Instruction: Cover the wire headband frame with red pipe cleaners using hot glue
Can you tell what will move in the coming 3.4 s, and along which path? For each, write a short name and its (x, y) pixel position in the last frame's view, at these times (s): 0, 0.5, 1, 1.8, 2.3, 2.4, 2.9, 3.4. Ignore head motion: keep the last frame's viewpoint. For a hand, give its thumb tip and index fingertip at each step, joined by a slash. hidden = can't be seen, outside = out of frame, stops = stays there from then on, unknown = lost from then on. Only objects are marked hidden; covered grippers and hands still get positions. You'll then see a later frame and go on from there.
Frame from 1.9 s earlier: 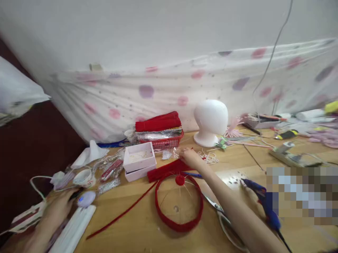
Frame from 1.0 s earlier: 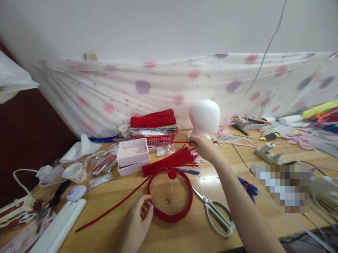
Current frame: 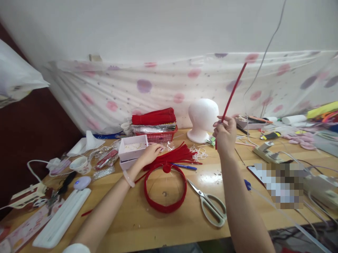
wire headband frame with red-wrapped ring: (165, 188) (165, 188) (165, 188) (169, 194) (161, 184) (160, 183) (161, 179) (162, 178)
red pipe cleaner with bent tip: (228, 104) (212, 148) (201, 170) (178, 176) (185, 178) (184, 171) (187, 161) (185, 160)
left hand: (166, 152)/(165, 150) (129, 185)/(130, 186) (141, 193)/(139, 191) (145, 190)/(143, 191) (141, 198)/(141, 180) (143, 198)/(142, 179) (149, 196)/(146, 178) (139, 191)/(133, 185)
right hand: (215, 122)/(217, 119) (187, 159)/(187, 160) (190, 161)/(190, 159) (175, 171)/(175, 179) (178, 155)/(180, 166) (178, 154)/(181, 165) (179, 152)/(179, 160) (177, 156)/(178, 167)

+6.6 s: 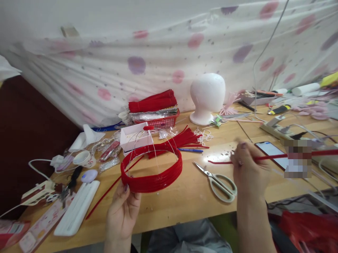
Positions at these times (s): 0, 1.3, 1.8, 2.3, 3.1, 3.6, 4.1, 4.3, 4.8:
wire headband frame with red-wrapped ring: (152, 164) (159, 178) (167, 180) (179, 172) (185, 184) (191, 179) (175, 179) (188, 180) (188, 175)
red pipe cleaner with bent tip: (264, 158) (230, 157) (230, 156) (168, 172) (169, 160) (155, 166) (191, 157) (176, 168) (159, 164)
left hand: (131, 188)/(123, 175) (131, 176)/(132, 181) (130, 180)/(123, 181) (139, 177)/(129, 179) (143, 187)/(156, 178) unknown
right hand: (239, 140)/(242, 152) (217, 142)/(227, 161) (210, 148)/(218, 152) (153, 154)/(161, 147) (153, 157)/(154, 159) (140, 176)/(149, 184) (179, 149)/(180, 160) (161, 164)/(166, 167) (147, 172)/(153, 177)

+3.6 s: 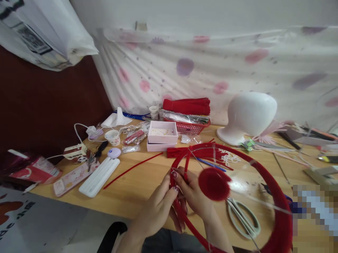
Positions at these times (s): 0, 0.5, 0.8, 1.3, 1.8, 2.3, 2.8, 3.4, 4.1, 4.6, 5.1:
wire headband frame with red-wrapped ring: (228, 197) (205, 189) (218, 195) (219, 191) (207, 184) (200, 171) (198, 173) (179, 168) (168, 164) (177, 168) (196, 178)
red pipe cleaner with bent tip: (186, 169) (227, 173) (208, 178) (187, 167) (234, 169) (190, 175) (181, 175) (234, 173) (257, 189) (251, 190) (246, 203)
right hand: (172, 172)/(173, 182) (214, 161)/(210, 172) (193, 169)/(195, 173) (175, 171)/(177, 178) (226, 161)/(228, 168) (180, 179)/(180, 177) (168, 186)/(171, 187) (226, 164)/(225, 171) (250, 170)/(240, 177) (242, 171)/(215, 179) (231, 199)/(213, 198)

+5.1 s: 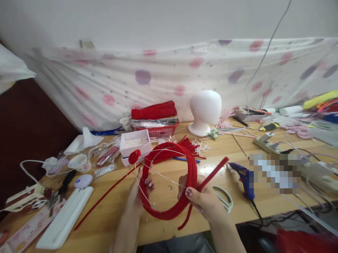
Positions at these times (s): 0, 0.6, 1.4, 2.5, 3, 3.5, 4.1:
wire headband frame with red-wrapped ring: (166, 180) (175, 173) (171, 180) (128, 182) (127, 183) (150, 178) (155, 179)
red pipe cleaner with bent tip: (200, 188) (197, 190) (209, 186) (209, 178) (199, 180) (200, 185) (203, 192)
left hand: (148, 169)/(147, 173) (149, 175)/(156, 172) (167, 199)/(162, 187) (157, 190)/(158, 182) (155, 191)/(158, 183) (167, 191)/(163, 183) (169, 198)/(166, 190)
right hand: (185, 191)/(178, 194) (195, 168)/(187, 177) (196, 177)/(196, 180) (207, 157)/(213, 185) (220, 173)/(192, 179) unknown

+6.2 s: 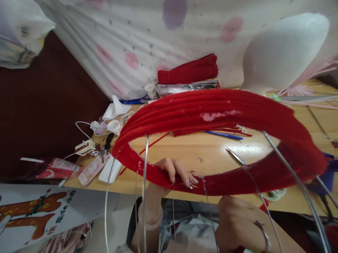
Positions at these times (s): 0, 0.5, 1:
wire headband frame with red-wrapped ring: (217, 144) (211, 145) (189, 153)
red pipe cleaner with bent tip: hidden (240, 245) (198, 230)

